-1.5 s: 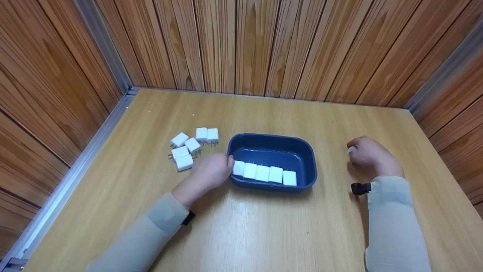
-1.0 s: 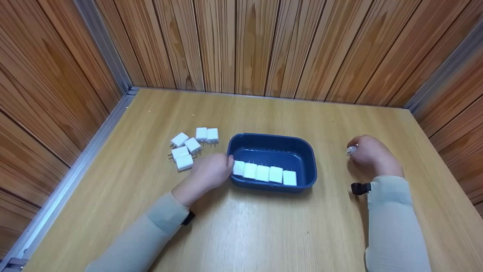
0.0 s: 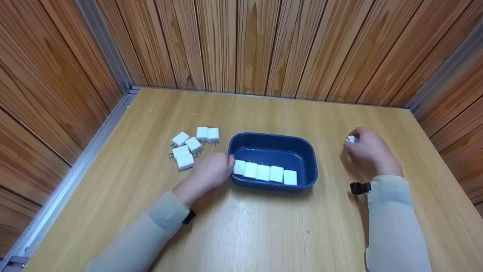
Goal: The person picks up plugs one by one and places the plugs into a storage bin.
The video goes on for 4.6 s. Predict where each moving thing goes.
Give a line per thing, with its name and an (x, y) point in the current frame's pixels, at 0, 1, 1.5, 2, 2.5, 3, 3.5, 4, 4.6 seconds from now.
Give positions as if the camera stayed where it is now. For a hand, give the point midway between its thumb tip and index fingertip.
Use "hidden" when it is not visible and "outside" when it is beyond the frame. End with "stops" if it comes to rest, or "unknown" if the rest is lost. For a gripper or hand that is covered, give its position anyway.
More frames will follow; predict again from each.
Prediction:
white plug adapter: (352, 140) (349, 140) (348, 139) (342, 136) (332, 138) (316, 144) (304, 153) (298, 158) (295, 161)
right hand: (351, 142) (345, 142) (344, 141) (339, 137) (328, 137) (314, 142) (302, 150) (297, 155) (297, 160)

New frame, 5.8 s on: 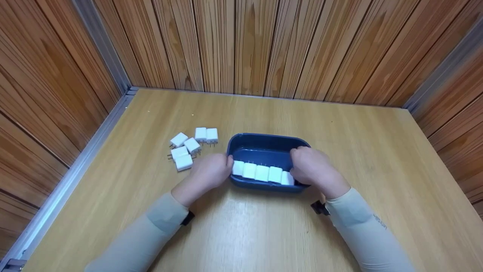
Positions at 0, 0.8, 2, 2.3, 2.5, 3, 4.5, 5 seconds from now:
left hand: (233, 166) (233, 167) (233, 166) (234, 166) (234, 166) (233, 166) (210, 138) (196, 147)
right hand: (298, 164) (299, 172) (299, 149) (306, 139) (307, 138) (305, 145) (302, 140) (302, 141)

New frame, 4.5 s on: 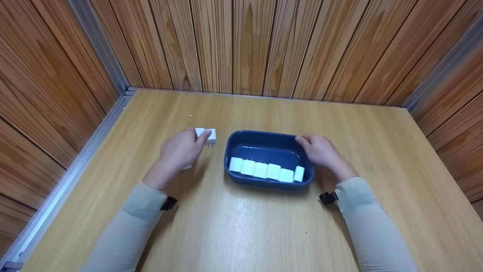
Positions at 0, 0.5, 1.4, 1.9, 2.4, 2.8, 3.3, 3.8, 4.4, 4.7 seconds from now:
white plug adapter: (187, 166) (187, 166) (187, 165) (187, 166) (190, 165) (192, 163) (197, 159) (202, 149) (217, 136) (231, 135)
left hand: (208, 138) (194, 148) (191, 163) (193, 164) (196, 165) (196, 163) (202, 158) (210, 150) (224, 139) (237, 138)

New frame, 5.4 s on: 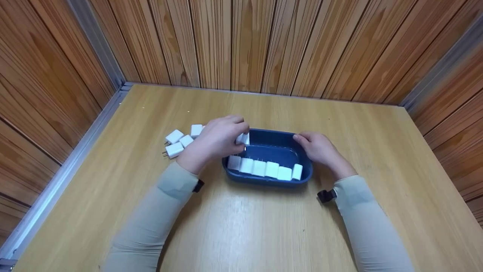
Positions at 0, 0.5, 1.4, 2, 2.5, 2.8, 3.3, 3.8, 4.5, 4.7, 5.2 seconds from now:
white plug adapter: (243, 138) (241, 141) (241, 146) stops
left hand: (249, 141) (246, 144) (246, 147) (244, 149) (243, 149) (243, 148) (243, 148) (244, 145) (223, 126) (216, 126) (201, 131)

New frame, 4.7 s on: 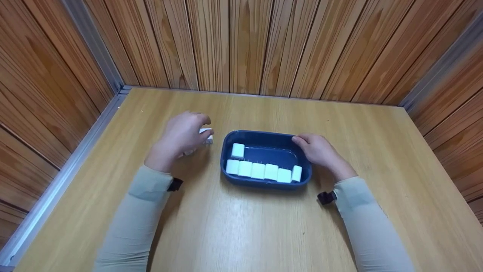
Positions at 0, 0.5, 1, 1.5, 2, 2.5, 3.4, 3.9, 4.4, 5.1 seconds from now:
white plug adapter: (189, 151) (189, 151) (189, 151) (189, 150) (190, 148) (191, 147) (200, 133) (209, 126) (221, 126) (239, 132)
left hand: (215, 129) (199, 134) (197, 139) (196, 144) (196, 146) (195, 144) (205, 133) (213, 127) (224, 126) (241, 131)

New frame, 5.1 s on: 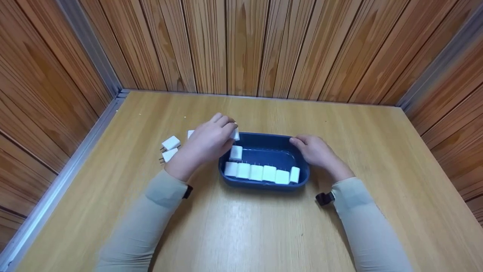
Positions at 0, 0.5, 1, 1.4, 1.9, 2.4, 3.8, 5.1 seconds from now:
white plug adapter: (235, 134) (244, 140) (249, 145) (250, 148) (251, 151) (250, 154) (249, 156) (246, 154)
left hand: (239, 133) (248, 141) (252, 145) (254, 148) (255, 151) (254, 154) (251, 157) (243, 139)

